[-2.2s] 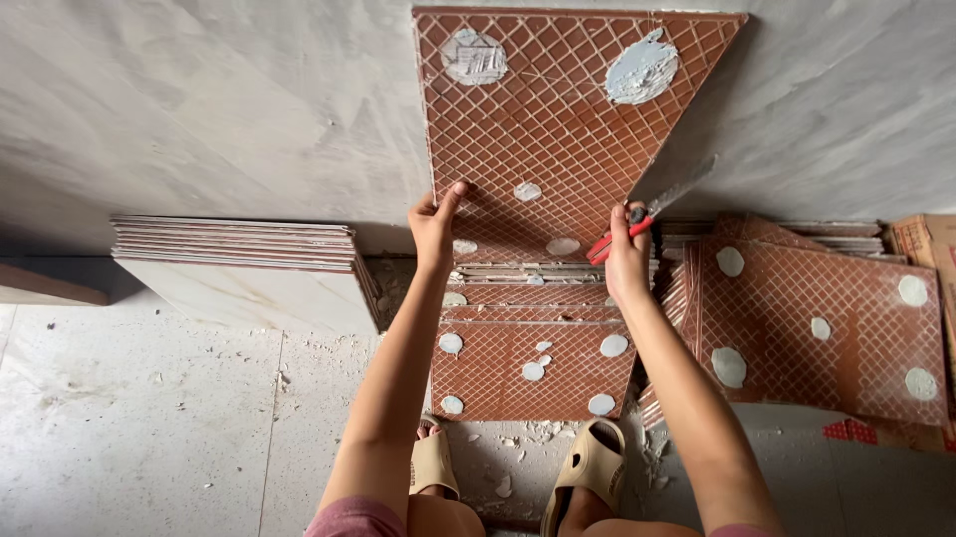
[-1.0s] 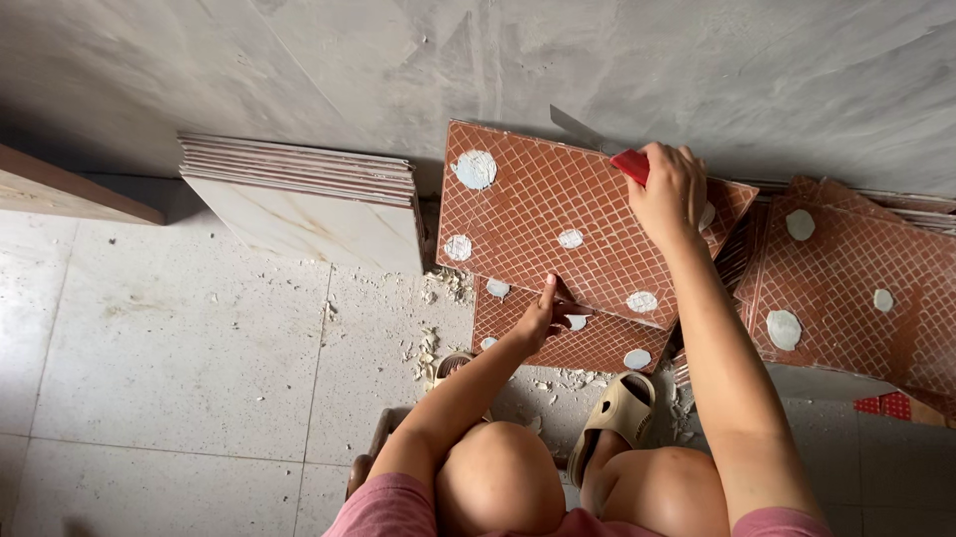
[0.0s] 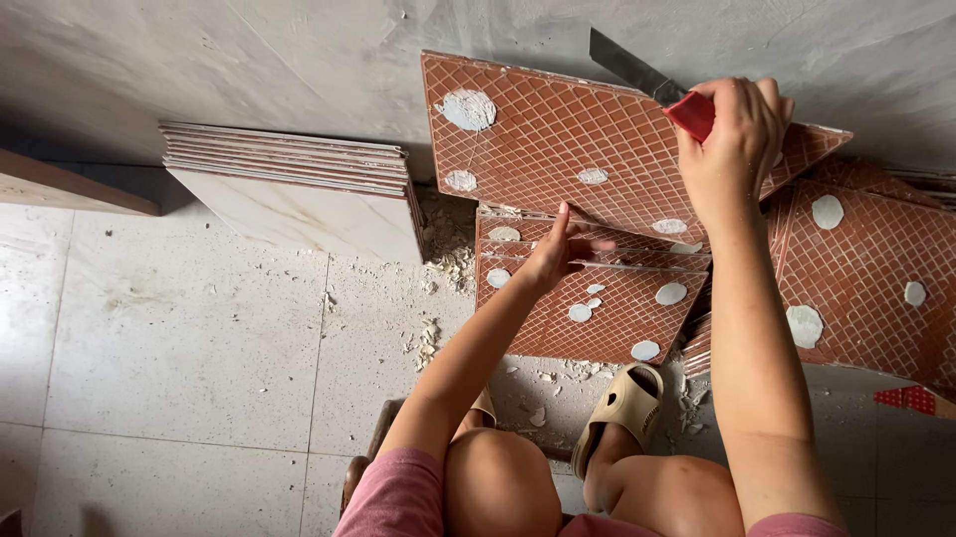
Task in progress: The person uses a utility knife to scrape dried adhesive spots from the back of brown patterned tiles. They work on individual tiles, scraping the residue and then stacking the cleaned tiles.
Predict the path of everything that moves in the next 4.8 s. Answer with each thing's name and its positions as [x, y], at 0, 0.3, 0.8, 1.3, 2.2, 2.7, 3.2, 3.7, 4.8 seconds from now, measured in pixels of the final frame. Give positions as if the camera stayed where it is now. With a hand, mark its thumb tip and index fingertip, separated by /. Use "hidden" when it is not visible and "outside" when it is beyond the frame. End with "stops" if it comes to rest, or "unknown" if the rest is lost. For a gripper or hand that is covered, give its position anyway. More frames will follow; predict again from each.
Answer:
red-handled utility knife: [668, 94] [678, 80] [704, 44] [774, 145] [753, 160] [752, 160] [757, 152] [759, 151] [776, 136]
brown patterned tile with marble face: [595, 161] [601, 154] [622, 127] [604, 127] [610, 126] [608, 126] [603, 129] stops
left hand: [562, 203]/[594, 226] [614, 226]/[613, 274] [646, 217]/[640, 124] [634, 182]/[629, 92] [639, 159]/[690, 105] [619, 156]/[687, 106] [613, 165]/[678, 105] stops
right hand: [686, 113]/[701, 105] [691, 101]/[708, 94] [714, 59]/[736, 36] [770, 166]/[794, 161] [746, 173]/[770, 184] [742, 173]/[770, 182] [749, 164]/[780, 175] [754, 167]/[776, 176] [770, 152]/[810, 160]

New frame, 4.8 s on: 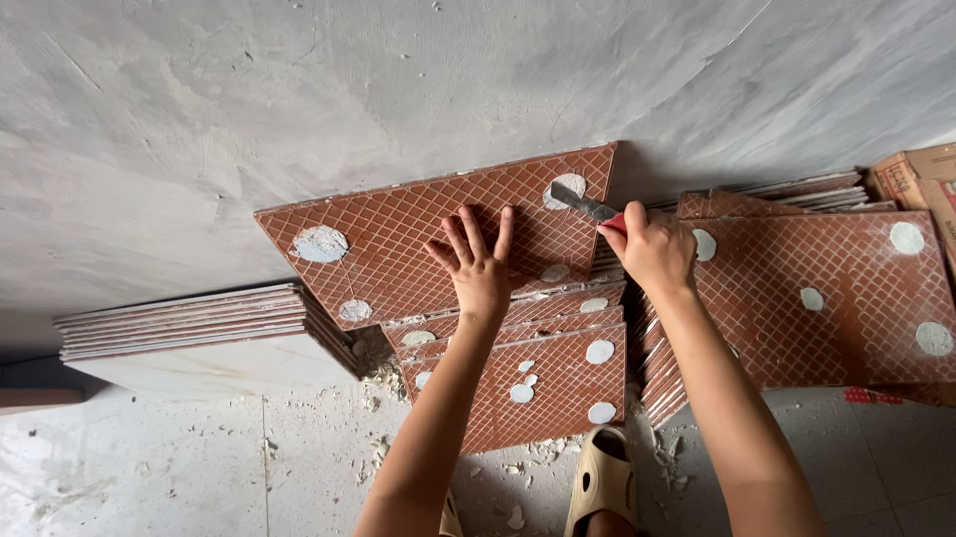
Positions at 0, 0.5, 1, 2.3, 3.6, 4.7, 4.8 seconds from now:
red-handled utility knife: [600, 212] [614, 212] [591, 205] [613, 238] [613, 248] [595, 247] [595, 245]
left hand: [479, 266]/[506, 209] [477, 268]/[505, 209] [467, 265]/[486, 209] stops
right hand: [601, 226]/[635, 226] [608, 219]/[647, 215] [593, 219]/[641, 206] [616, 251]/[636, 253] [605, 269]/[617, 271] [587, 260]/[601, 257] [589, 261]/[600, 259]

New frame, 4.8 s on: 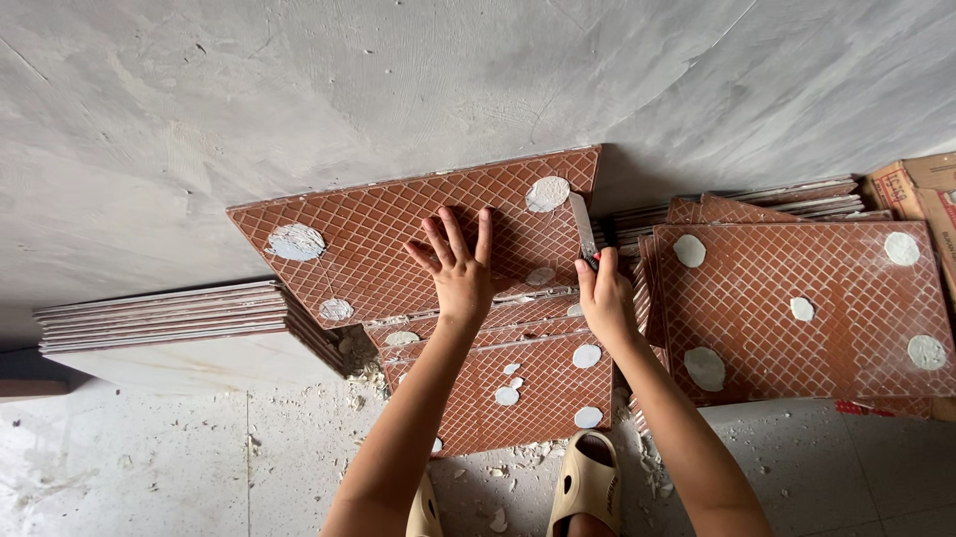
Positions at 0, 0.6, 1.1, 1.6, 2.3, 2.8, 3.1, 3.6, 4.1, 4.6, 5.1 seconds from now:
red-handled utility knife: [589, 246] [574, 268] [605, 222] [614, 193] [617, 191] [611, 189] [601, 193] [601, 208] [601, 214] [594, 218] [596, 230]
right hand: [581, 262]/[593, 260] [576, 267]/[569, 283] [598, 232]/[616, 243] [603, 207]/[637, 195] [607, 206]/[643, 196] [598, 205]/[636, 192] [592, 209]/[625, 201] [589, 221]/[620, 219] [585, 224]/[616, 222] [583, 232]/[610, 233] [580, 236]/[610, 238]

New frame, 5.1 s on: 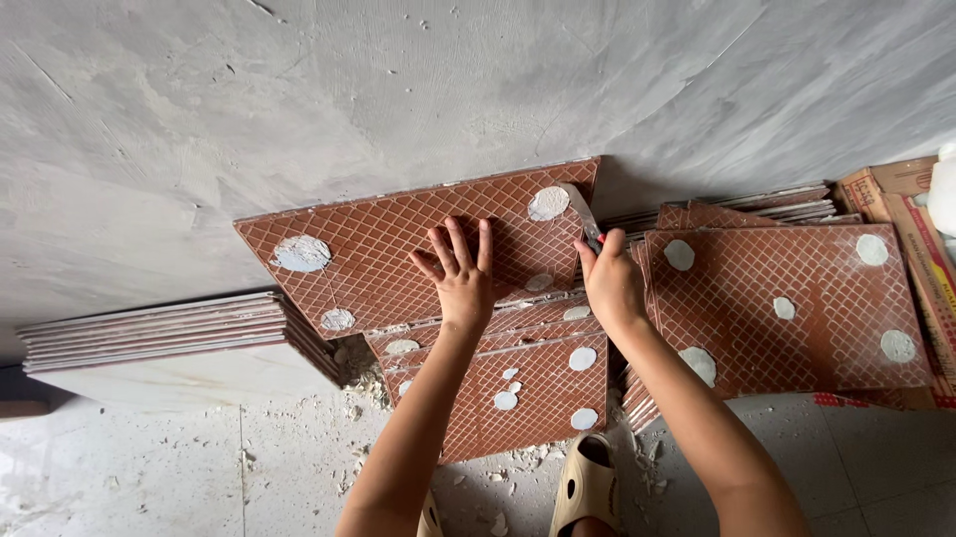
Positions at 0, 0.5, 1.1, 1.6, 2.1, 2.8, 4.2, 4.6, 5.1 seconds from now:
red-handled utility knife: [592, 234] [592, 234] [597, 244] [594, 254] [543, 281] [363, 272] [352, 268] [359, 266] [605, 206]
brown patterned tile with marble face: [430, 251] [430, 252] [430, 253] [433, 254] [426, 257] [417, 246] [444, 237] [445, 234] [442, 229]
left hand: [475, 276]/[482, 221] [475, 274]/[485, 222] [480, 275]/[482, 224] [483, 282]/[486, 229] [402, 231]/[317, 195] [306, 278]/[280, 263] [325, 277]/[318, 260] [323, 276]/[317, 260] [253, 245]/[280, 237]
right hand: [577, 240]/[605, 242] [578, 243]/[607, 246] [587, 252]/[605, 258] [586, 265]/[601, 267] [545, 296]/[550, 302] [384, 286]/[371, 269] [368, 277]/[346, 265] [377, 275]/[357, 269] [572, 206]/[578, 208]

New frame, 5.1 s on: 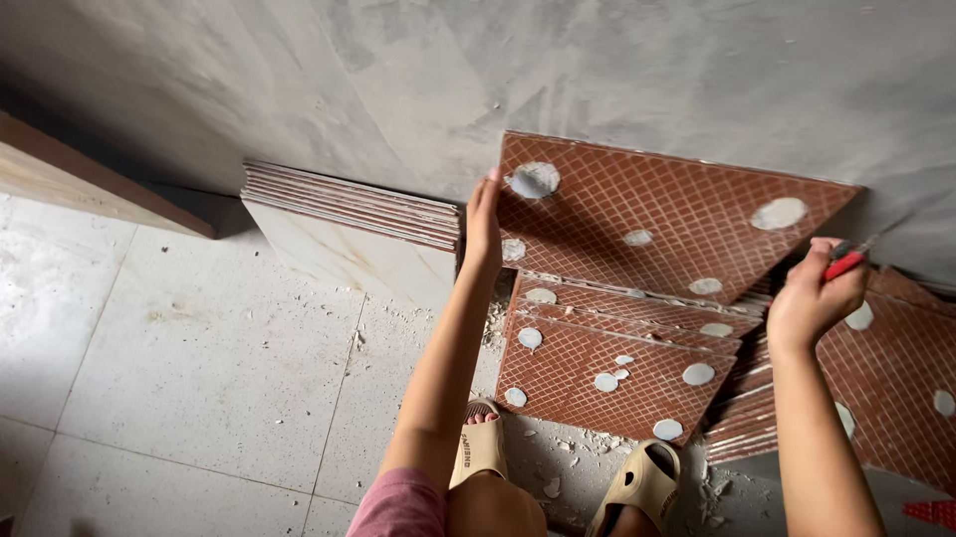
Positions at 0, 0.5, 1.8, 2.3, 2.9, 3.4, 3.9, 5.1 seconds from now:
red-handled utility knife: [854, 254] [826, 309] [448, 307] [440, 308] [452, 284] [562, 319] [773, 367] [716, 341]
brown patterned tile with marble face: [645, 221] [647, 284] [356, 310] [360, 290] [359, 269] [373, 281] stops
brown patterned tile with adhesive spots: [617, 325] [617, 325] [617, 325] [617, 325] [617, 325] [617, 325] [617, 325] [638, 343]
left hand: [493, 175]/[493, 177] [487, 222]/[495, 224] [253, 313]/[237, 295] [278, 277]/[256, 265] [373, 296]/[337, 298] [488, 320]/[464, 293] [538, 310]/[521, 281] [551, 336]/[536, 297]
right hand: [816, 243]/[816, 247] [806, 290]/[786, 288] [447, 316]/[456, 314] [443, 311]/[451, 312] [453, 293]/[464, 289] [561, 333]/[562, 326] [759, 365]/[774, 349] [726, 356]/[732, 332]

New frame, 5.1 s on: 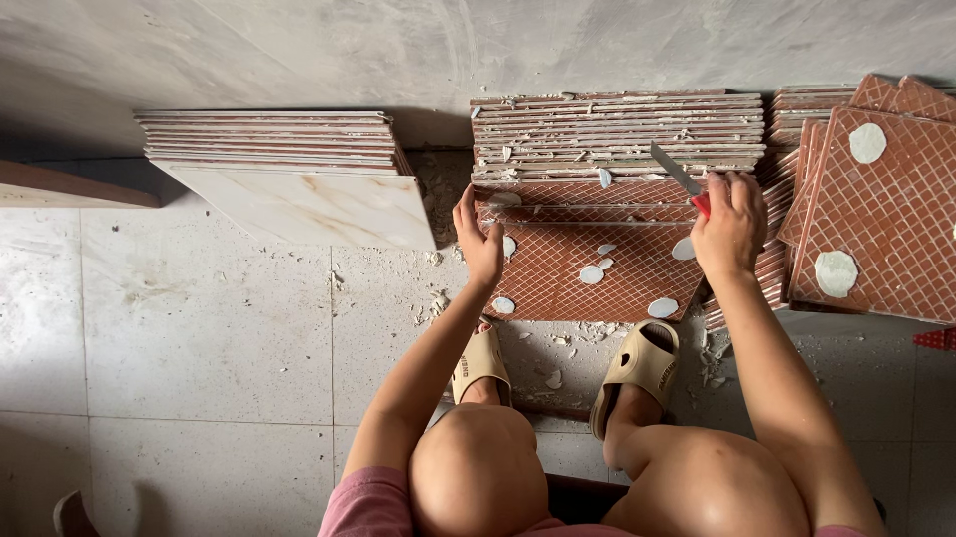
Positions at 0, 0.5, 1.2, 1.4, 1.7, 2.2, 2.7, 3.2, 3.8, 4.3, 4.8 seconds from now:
red-handled utility knife: [696, 194] [696, 213] [695, 219] [693, 219] [692, 217] [694, 241] [715, 217] [689, 218] [656, 199] [657, 220] [731, 215]
brown patterned tile with adhesive spots: [592, 273] [586, 285] [588, 293] stops
brown patterned tile with adhesive spots: [595, 213] [585, 233] [589, 242] stops
brown patterned tile with adhesive spots: [595, 192] [595, 192] [595, 192] [595, 192] [595, 217] [592, 243] stops
beige-backed tile with adhesive spots: hidden hidden hidden hidden [588, 183] [588, 183] [588, 183] [588, 183] [589, 189] [588, 217] [607, 222]
left hand: [498, 226]/[472, 185] [459, 219]/[470, 229] [482, 207]/[452, 192] [514, 213]/[467, 161] [520, 213]/[468, 176] [484, 215]/[472, 203] [506, 220]/[497, 196] [529, 235]/[505, 177] [523, 234]/[500, 180] [503, 222]/[482, 191] [500, 235]/[495, 223]
right hand: [710, 209]/[715, 178] [714, 230]/[717, 220] [714, 238]/[723, 226] [708, 238]/[723, 196] [704, 237]/[709, 187] [707, 247]/[707, 227] [713, 234]/[723, 242] [700, 242]/[709, 237] [675, 201]/[670, 160] [672, 224]/[670, 201] [718, 225]/[718, 214]

